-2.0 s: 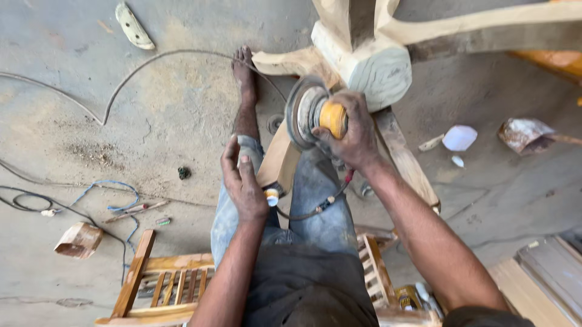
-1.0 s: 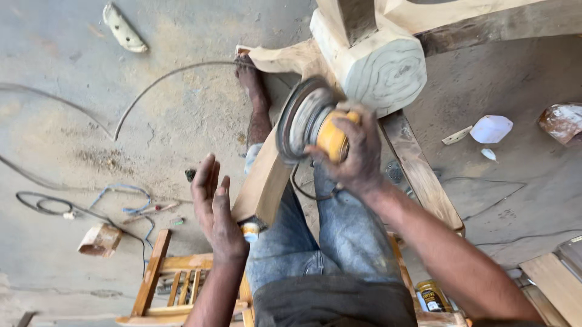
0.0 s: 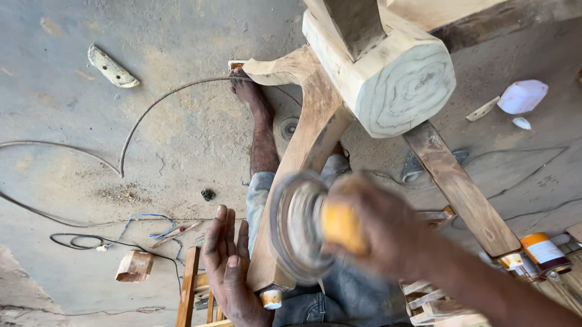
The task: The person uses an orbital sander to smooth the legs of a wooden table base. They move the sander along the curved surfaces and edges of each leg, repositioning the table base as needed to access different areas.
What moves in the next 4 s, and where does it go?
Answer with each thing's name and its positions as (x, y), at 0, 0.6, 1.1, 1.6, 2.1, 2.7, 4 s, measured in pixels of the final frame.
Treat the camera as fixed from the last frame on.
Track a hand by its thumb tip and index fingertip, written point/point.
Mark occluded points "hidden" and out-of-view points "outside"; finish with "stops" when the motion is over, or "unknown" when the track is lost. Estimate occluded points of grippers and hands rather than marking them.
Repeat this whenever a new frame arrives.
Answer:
orbital sander with yellow top: (316, 226) (324, 182) (323, 168) (325, 174) (320, 161) (322, 156) (299, 164)
left hand: (234, 252)/(215, 218) (238, 244)/(216, 215) (235, 237)/(218, 209) (225, 227)/(215, 197) (223, 224)/(215, 196) (225, 218)/(215, 192) (218, 218)/(216, 193)
right hand: (316, 250)/(325, 200) (322, 215)/(335, 170) (326, 193)/(342, 150) (332, 178)/(350, 138) (323, 165)/(342, 129) (326, 154)/(344, 125) (299, 168)/(324, 134)

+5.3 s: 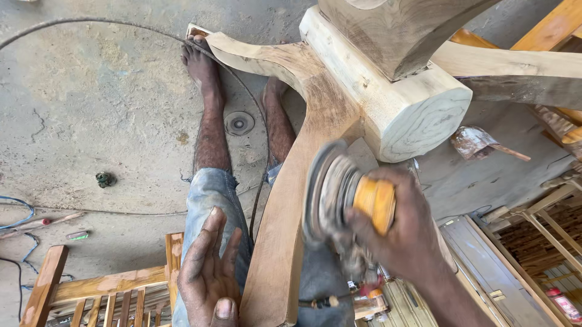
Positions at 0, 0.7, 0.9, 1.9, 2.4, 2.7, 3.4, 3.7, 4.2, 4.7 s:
orbital sander with yellow top: (346, 199) (347, 202) (353, 178) (341, 251) (355, 179) (355, 172) (341, 233) (409, 239) (524, 246) outside
left hand: (220, 281)/(201, 228) (224, 286)/(204, 225) (224, 281)/(200, 229) (223, 285)/(204, 228) (222, 287)/(202, 227) (224, 290)/(203, 229) (220, 289)/(202, 232) (248, 287)/(236, 225) (310, 303)/(301, 266) (329, 208)/(339, 165)
right hand: (346, 216)/(371, 179) (349, 213)/(376, 176) (353, 202)/(381, 167) (338, 248)/(361, 200) (356, 198)/(388, 165) (359, 186)/(391, 155) (344, 250)/(369, 205) (404, 253)/(455, 217) (475, 240)/(577, 270) outside

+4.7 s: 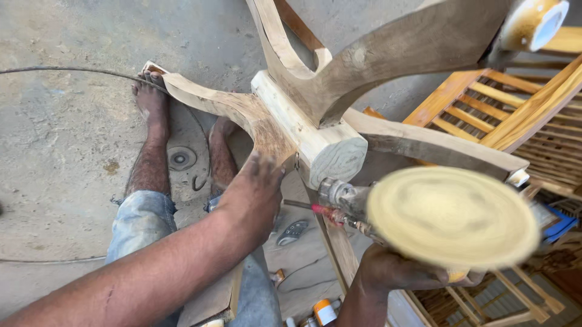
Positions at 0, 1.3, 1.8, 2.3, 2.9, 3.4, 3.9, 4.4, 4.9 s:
orbital sander with yellow top: (441, 221) (388, 240) (307, 262) (290, 201) (304, 241) (285, 248) (292, 232) (307, 176) (279, 165)
left hand: (266, 215)/(275, 183) (242, 303)/(220, 255) (195, 287)/(200, 259) (168, 294)/(166, 260) (119, 298)/(122, 269) (111, 272)/(124, 252) (104, 282)/(116, 254) (175, 309)/(160, 262) (164, 313)/(143, 265)
right hand: (420, 254)/(468, 248) (415, 260)/(432, 220) (302, 292)/(341, 234) (282, 224)/(314, 187) (295, 261)/(320, 205) (282, 287)/(308, 229) (286, 263)/(312, 210) (293, 203)/(330, 163) (281, 187)/(293, 138)

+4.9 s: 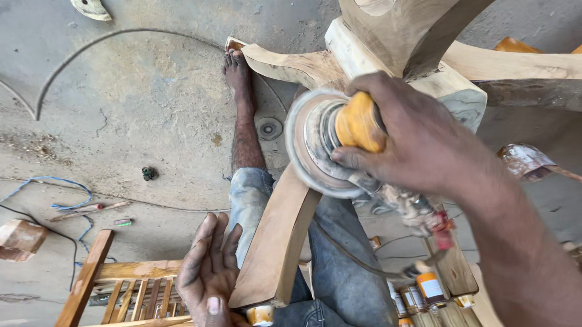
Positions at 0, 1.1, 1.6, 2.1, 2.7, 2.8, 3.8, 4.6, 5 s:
orbital sander with yellow top: (336, 139) (274, 281) (326, 145) (267, 205) (260, 188) (298, 129) (272, 167) (335, 137) (317, 292)
left hand: (215, 293)/(202, 243) (181, 263)/(176, 242) (170, 277)/(165, 248) (177, 307)/(173, 251) (164, 312)/(166, 251) (160, 308)/(161, 249) (161, 312)/(158, 253) (165, 308)/(153, 252) (155, 281)/(164, 214)
right hand: (339, 167)/(357, 100) (309, 318)/(287, 293) (327, 174)/(335, 101) (271, 223)/(250, 160) (251, 210)/(222, 131) (280, 150)/(274, 92) (281, 196)/(266, 113) (329, 175)/(363, 93) outside/(350, 281)

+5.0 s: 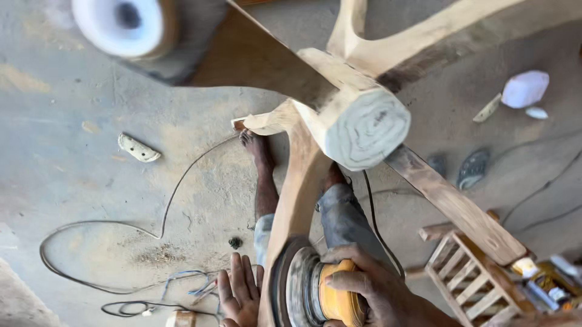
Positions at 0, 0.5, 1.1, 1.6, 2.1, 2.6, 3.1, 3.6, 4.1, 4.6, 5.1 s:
orbital sander with yellow top: (316, 291) (344, 253) (335, 269) (347, 214) (327, 207) (312, 219) outside (522, 171) outside outside hidden
left hand: (218, 317)/(218, 270) (230, 322)/(223, 272) (235, 316)/(221, 272) (243, 314)/(226, 272) (250, 318)/(233, 272) (241, 318)/(226, 271) outside/(228, 275) (330, 321)/(315, 262) outside/(327, 273) (318, 326)/(307, 303) outside
right hand: (324, 323)/(331, 273) (339, 279)/(362, 242) (333, 290)/(353, 264) (341, 236)/(366, 201) (329, 238)/(336, 185) (318, 250)/(324, 198) outside/(319, 320) (526, 237)/outside outside outside unknown

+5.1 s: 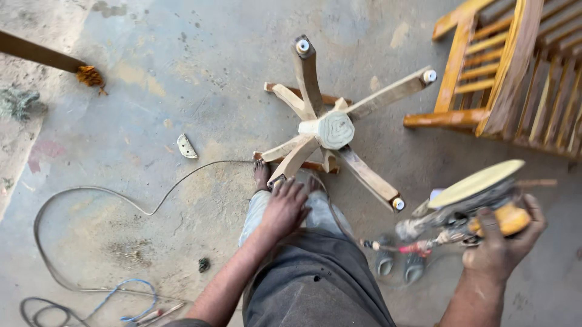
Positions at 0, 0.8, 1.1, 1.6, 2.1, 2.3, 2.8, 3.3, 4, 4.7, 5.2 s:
orbital sander with yellow top: (480, 205) (478, 219) (446, 198) (385, 156) (372, 161) (364, 159) (372, 162) (361, 156) (366, 173) (366, 179) (370, 174)
left hand: (309, 208)/(306, 186) (518, 275)/(508, 234) (483, 230)/(462, 196) (407, 149)/(384, 141) (387, 154)/(369, 152) (383, 157)/(363, 154) (392, 161)/(371, 160) (371, 156)/(357, 150) (359, 155)/(362, 151) (356, 167)/(357, 164) (356, 153)/(358, 151)
right hand: (482, 214)/(529, 202) (473, 230)/(489, 195) (451, 212)/(457, 177) (397, 157)/(392, 136) (385, 170)/(380, 153) (380, 168)/(368, 150) (399, 167)/(378, 151) (383, 161)/(363, 147) (386, 175)/(378, 171) (397, 183)/(385, 178) (393, 171)/(384, 166)

